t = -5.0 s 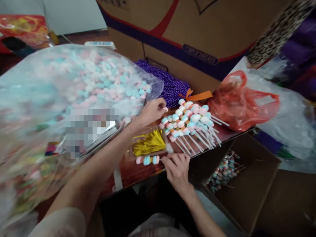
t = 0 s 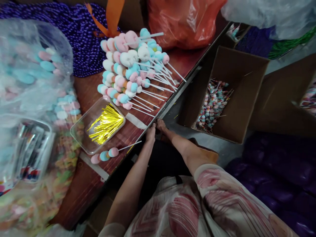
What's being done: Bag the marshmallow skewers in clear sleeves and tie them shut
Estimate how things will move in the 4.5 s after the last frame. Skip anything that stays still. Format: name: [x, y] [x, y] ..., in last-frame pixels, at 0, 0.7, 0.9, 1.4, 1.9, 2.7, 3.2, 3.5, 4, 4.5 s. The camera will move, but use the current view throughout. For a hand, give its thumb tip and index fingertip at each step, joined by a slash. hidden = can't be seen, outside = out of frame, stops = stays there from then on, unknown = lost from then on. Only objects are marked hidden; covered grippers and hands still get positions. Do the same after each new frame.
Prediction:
clear printed sleeve: hidden hidden hidden hidden [4, 206] [93, 193] [104, 182] [101, 181] [97, 187] [98, 190]
right hand: [150, 123]/[152, 120] [152, 118]/[152, 116] [163, 121]/[164, 122] [159, 133]/[161, 129] [124, 176]/[129, 172] [95, 192]/[108, 189] [108, 178]/[120, 178] [111, 179]/[120, 173] [108, 179]/[121, 181] [105, 180]/[124, 180]

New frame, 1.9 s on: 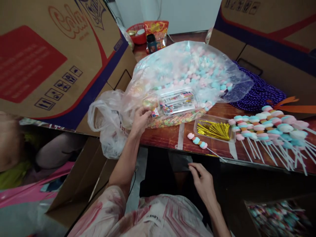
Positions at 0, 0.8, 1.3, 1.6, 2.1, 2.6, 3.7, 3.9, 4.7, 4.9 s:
pastel marshmallow skewer: [199, 142] [199, 142] [199, 142] [199, 142] [199, 142] [199, 142] [208, 151] [216, 147] [209, 136] [210, 146]
pink marshmallow: [191, 136] [191, 136] [191, 136] [191, 136] [191, 136] [191, 136] [200, 141] [215, 134] [207, 124] [206, 134]
clear printed sleeve: [155, 113] [183, 154] [203, 160] [196, 157] [189, 155] [189, 158] [181, 137] [181, 137] [186, 142] [183, 138]
left hand: [152, 112]/[150, 111] [185, 153]/[184, 150] [203, 159]/[199, 161] [201, 157]/[197, 157] [193, 154]/[192, 158] [190, 153]/[189, 156] [173, 129]/[176, 133] [176, 129]/[176, 134] [183, 133]/[180, 136] [179, 129]/[178, 133]
right hand: [190, 167]/[187, 167] [185, 156]/[188, 163] [208, 162]/[204, 168] [205, 164]/[204, 166] [203, 162]/[199, 169] [203, 160]/[199, 171] [221, 166]/[218, 167] [216, 162]/[214, 162] [211, 152]/[208, 153] [215, 162]/[212, 161]

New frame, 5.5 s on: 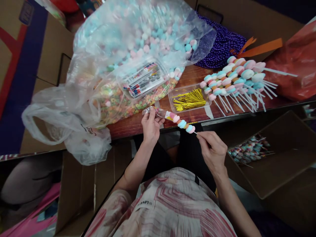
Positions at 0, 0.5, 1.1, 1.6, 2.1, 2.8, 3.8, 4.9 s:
pastel marshmallow skewer: [184, 125] [176, 127] [175, 124] [176, 123] [171, 122] [171, 119] [171, 122] [170, 123]
pink marshmallow: [175, 118] [169, 121] [170, 118] [170, 117] [166, 115] [166, 111] hidden hidden
clear printed sleeve: [158, 113] [155, 114] [160, 110] [160, 110] [159, 107] [159, 105] [160, 109] [157, 111]
left hand: [154, 104]/[155, 110] [152, 106]/[153, 112] [167, 112]/[167, 114] [169, 113]/[169, 115] [168, 112]/[168, 114] [172, 114]/[173, 115] [164, 107]/[168, 113] [163, 108]/[167, 113]
right hand: [199, 136]/[195, 136] [189, 137]/[187, 138] [188, 135]/[185, 136] [186, 135]/[182, 136] [181, 135]/[179, 139] [177, 131]/[175, 135] [181, 130]/[182, 136] [174, 131]/[175, 120]

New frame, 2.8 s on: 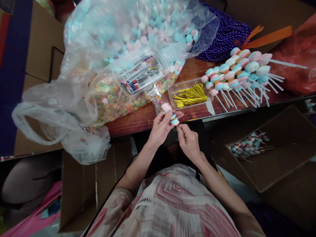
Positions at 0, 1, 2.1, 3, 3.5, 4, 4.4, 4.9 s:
pastel marshmallow skewer: [171, 116] [172, 119] [171, 120] [171, 119] [169, 120] [168, 119] [166, 116] [164, 116]
clear printed sleeve: [159, 101] [160, 105] [157, 107] [156, 107] [157, 105] [156, 104] [159, 104] [155, 108]
left hand: [173, 110]/[174, 111] [164, 103]/[168, 110] [163, 104]/[168, 109] [164, 108]/[170, 111] [163, 108]/[169, 112] [162, 106]/[167, 109] [167, 109]/[172, 113] [158, 103]/[162, 107]
right hand: [178, 129]/[176, 132] [182, 127]/[183, 133] [175, 128]/[176, 116] [172, 123]/[171, 116] [174, 127]/[167, 121] [177, 131]/[172, 126] [173, 129]/[168, 127] [173, 127]/[171, 129]

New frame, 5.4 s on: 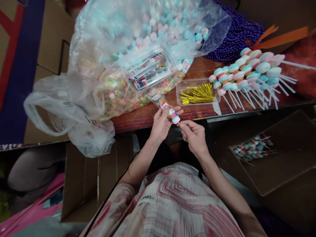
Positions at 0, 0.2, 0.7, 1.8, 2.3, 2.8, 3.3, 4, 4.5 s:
pastel marshmallow skewer: [171, 114] [169, 113] [167, 108] [168, 99] [164, 99] [165, 102] [169, 103] [172, 99] [174, 96]
clear printed sleeve: [163, 105] [161, 105] [163, 102] [167, 97] [166, 102] [166, 104] [169, 103] [172, 99] [174, 95]
left hand: [168, 103]/[171, 108] [168, 103]/[172, 108] [170, 104]/[174, 108] [170, 109]/[170, 116] [175, 119]/[171, 127] [175, 108]/[176, 110] [180, 116]/[182, 113] [175, 110]/[175, 110] [176, 109]/[173, 109]
right hand: [180, 123]/[178, 126] [178, 124]/[175, 126] [177, 123]/[175, 129] [176, 123]/[174, 128] [176, 120]/[175, 127] [176, 126]/[174, 130] [179, 117]/[179, 124] [205, 94]/[201, 97] [200, 89]/[198, 92]

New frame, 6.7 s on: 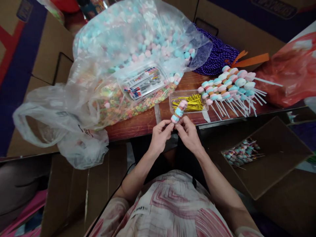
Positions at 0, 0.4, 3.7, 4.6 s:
gold twist tie: [174, 125] [182, 128] hidden hidden
left hand: [176, 123]/[173, 124] [182, 123]/[178, 124] [124, 79]/[129, 79] [131, 91]/[131, 82]
right hand: [176, 124]/[177, 127] [182, 127]/[176, 127] [156, 77]/[153, 78] [156, 73]/[154, 76]

